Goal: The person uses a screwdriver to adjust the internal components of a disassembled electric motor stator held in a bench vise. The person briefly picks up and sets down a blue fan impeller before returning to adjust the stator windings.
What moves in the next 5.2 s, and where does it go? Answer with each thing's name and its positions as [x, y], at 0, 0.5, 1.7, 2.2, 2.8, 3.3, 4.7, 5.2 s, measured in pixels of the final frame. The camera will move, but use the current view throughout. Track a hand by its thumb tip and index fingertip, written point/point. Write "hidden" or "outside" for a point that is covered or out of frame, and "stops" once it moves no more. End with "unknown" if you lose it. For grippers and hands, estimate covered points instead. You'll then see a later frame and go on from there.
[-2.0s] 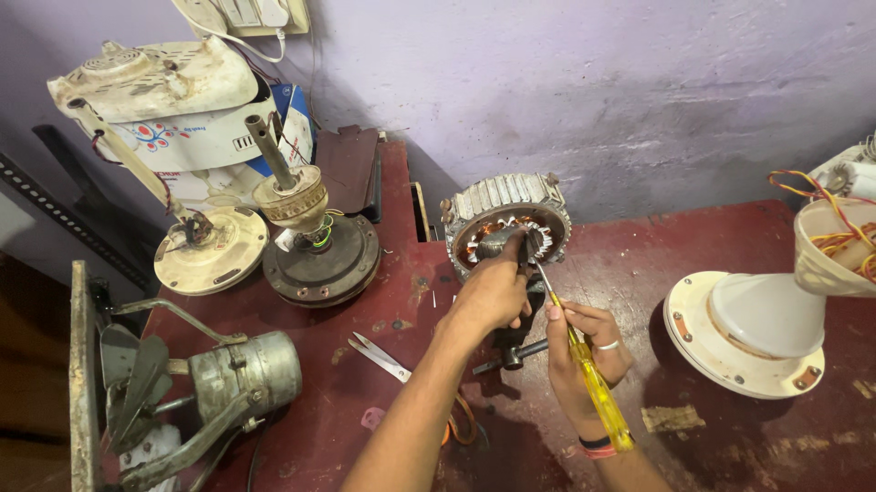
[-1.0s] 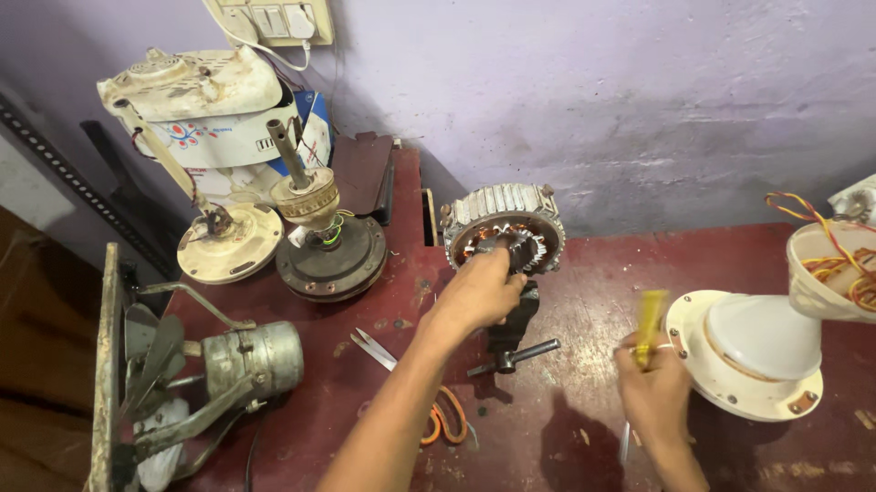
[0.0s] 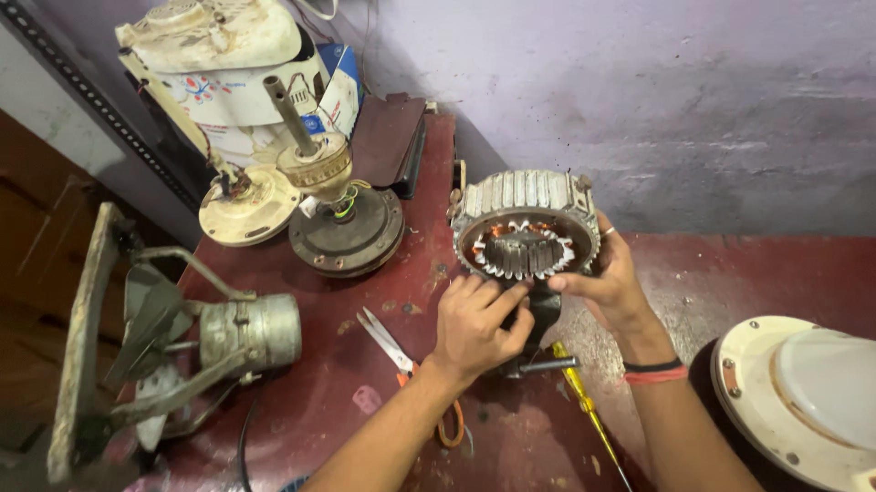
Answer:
left hand: [525, 304]/[528, 283] [527, 303]/[527, 288] [529, 303]/[532, 283] [524, 306]/[535, 281] [528, 314]/[545, 277] [527, 315]/[558, 277] [545, 307]/[540, 293] [530, 302]/[524, 292]
right hand: [552, 283]/[562, 211] [539, 282]/[556, 226] [551, 281]/[561, 225] [573, 269]/[572, 221] [559, 297]/[568, 294] [556, 351]/[565, 349] [589, 384]/[594, 388] [561, 330]/[574, 327]

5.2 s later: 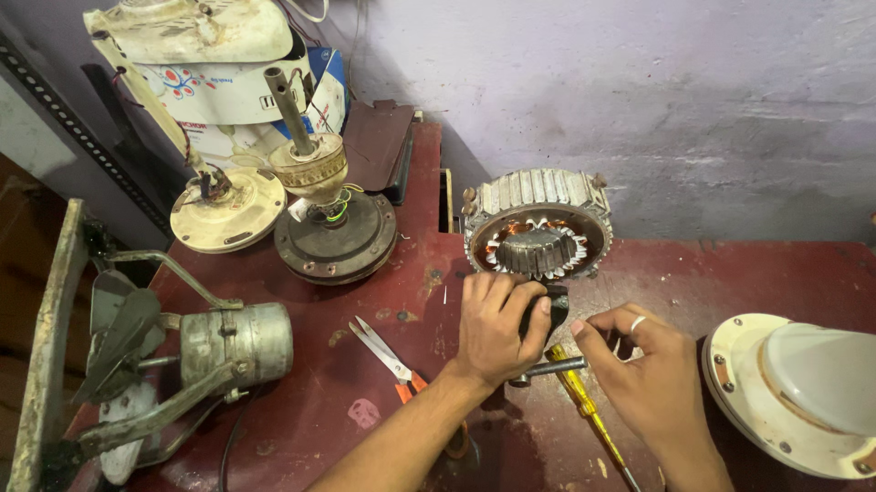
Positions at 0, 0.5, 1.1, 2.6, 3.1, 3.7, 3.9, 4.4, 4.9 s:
blue plastic spool of copper wire: hidden hidden hidden [418, 365] [312, 404] outside [77, 478] [277, 385] [391, 407]
left hand: [547, 300]/[540, 290] [529, 292]/[527, 284] [338, 466]/[331, 403] [346, 423]/[368, 349] outside/[212, 346] outside/[130, 354] outside/[103, 352] [158, 474]/[230, 296] [240, 389]/[367, 315]
right hand: [578, 326]/[589, 323] [611, 405]/[628, 433] [502, 467]/[499, 451] [503, 438]/[502, 333] [732, 425]/[712, 434] [795, 385]/[799, 423] [713, 381]/[708, 386] outside/[639, 365] [457, 449]/[469, 356]

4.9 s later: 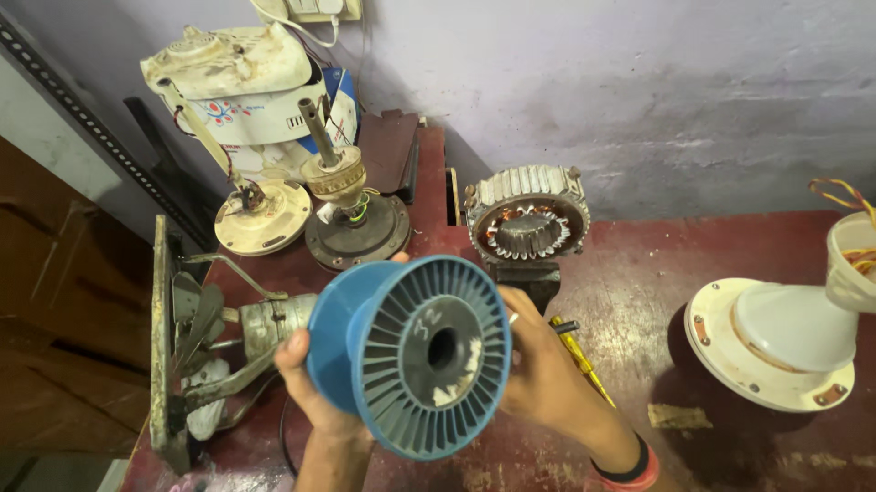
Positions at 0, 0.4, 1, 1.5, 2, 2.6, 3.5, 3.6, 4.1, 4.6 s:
blue plastic spool of copper wire: [408, 353] [422, 370] [312, 398] [117, 455] [329, 430] [354, 415] stops
left hand: [296, 328]/[384, 277] [329, 321]/[408, 298] [209, 426]/[290, 293] [108, 457]/[56, 341] [339, 468]/[287, 367] [464, 344]/[456, 286] [556, 287]/[561, 253] [557, 288]/[563, 253] [555, 279]/[553, 263] [529, 281]/[534, 253]
right hand: [461, 377]/[467, 304] [494, 383]/[478, 356] [830, 338]/[786, 356] [860, 345]/[838, 380] [682, 416]/[686, 385] [562, 287]/[578, 264] [565, 308]/[569, 299] [563, 308]/[565, 300] [559, 269]/[560, 256] [540, 241]/[542, 233]

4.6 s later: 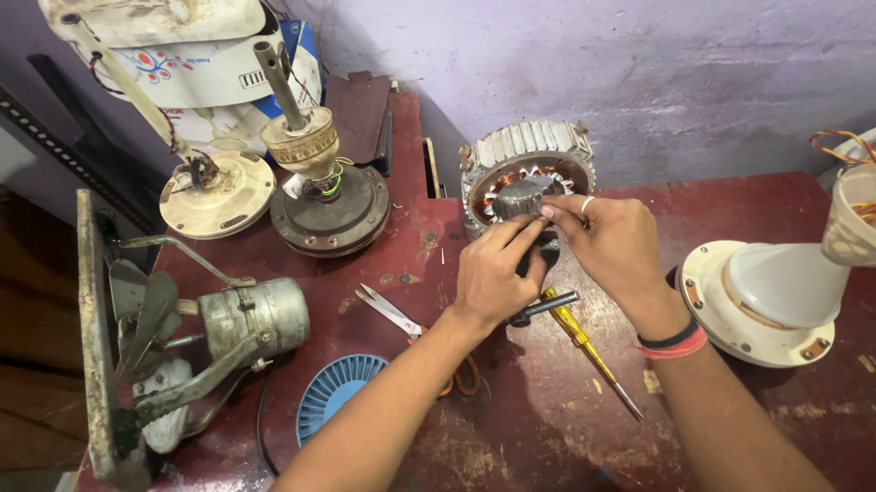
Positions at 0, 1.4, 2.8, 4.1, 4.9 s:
left hand: [537, 250]/[543, 220] [538, 231]/[529, 207] [539, 236]/[523, 202] [539, 230]/[523, 197] [540, 228]/[526, 198]
right hand: [548, 207]/[550, 199] [561, 239]/[565, 227] [559, 228]/[563, 224] [551, 218]/[548, 172] [551, 225]/[549, 181]

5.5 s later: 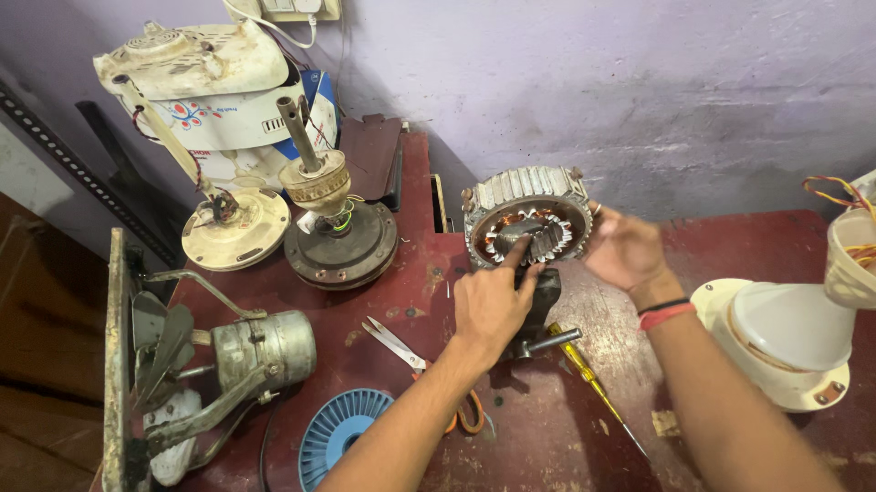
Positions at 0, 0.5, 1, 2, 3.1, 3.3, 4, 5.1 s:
left hand: [538, 266]/[524, 235] [538, 265]/[523, 233] [537, 263]/[521, 233] [534, 264]/[524, 246] [532, 271]/[532, 264] [533, 271]/[533, 265] [541, 277]/[542, 267] [535, 275]/[531, 263]
right hand: [604, 225]/[580, 208] [542, 201]/[525, 195] [521, 196]/[516, 198] [546, 209]/[534, 210] [552, 215]/[542, 214] [554, 222]/[536, 216] [539, 195]/[533, 204] [555, 259]/[561, 189]

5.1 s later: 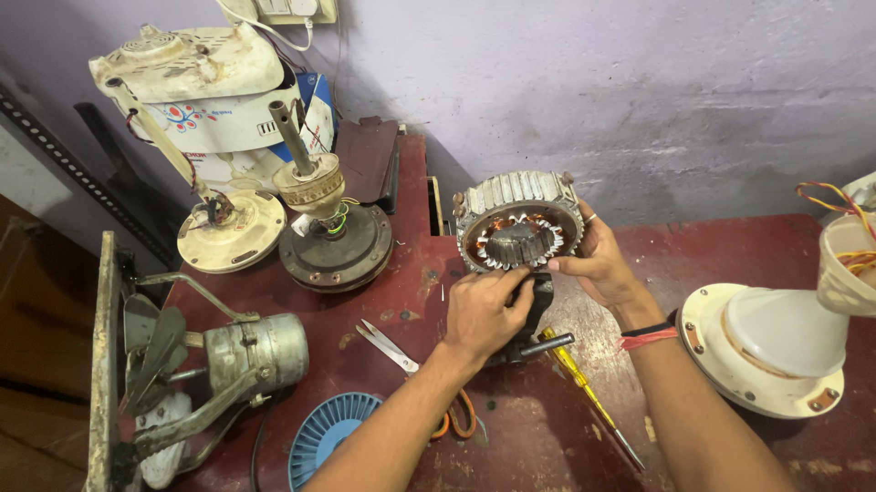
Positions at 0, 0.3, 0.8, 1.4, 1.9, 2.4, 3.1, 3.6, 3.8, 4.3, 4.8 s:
left hand: [530, 283]/[527, 271] [529, 278]/[522, 253] [529, 269]/[515, 246] [523, 271]/[515, 255] [521, 270]/[512, 254] [527, 271]/[518, 252] [531, 271]/[518, 243] [527, 274]/[512, 276] [527, 276]/[511, 289] [529, 278]/[514, 289] [558, 303]/[537, 298]
right hand: [551, 266]/[558, 195] [542, 268]/[546, 211] [541, 271]/[548, 215] [549, 279]/[578, 259] [558, 274]/[562, 277] [547, 280]/[554, 279] [542, 287]/[549, 278] [554, 262]/[608, 210] [546, 265]/[564, 200] [548, 268]/[550, 216] [561, 261]/[559, 210]

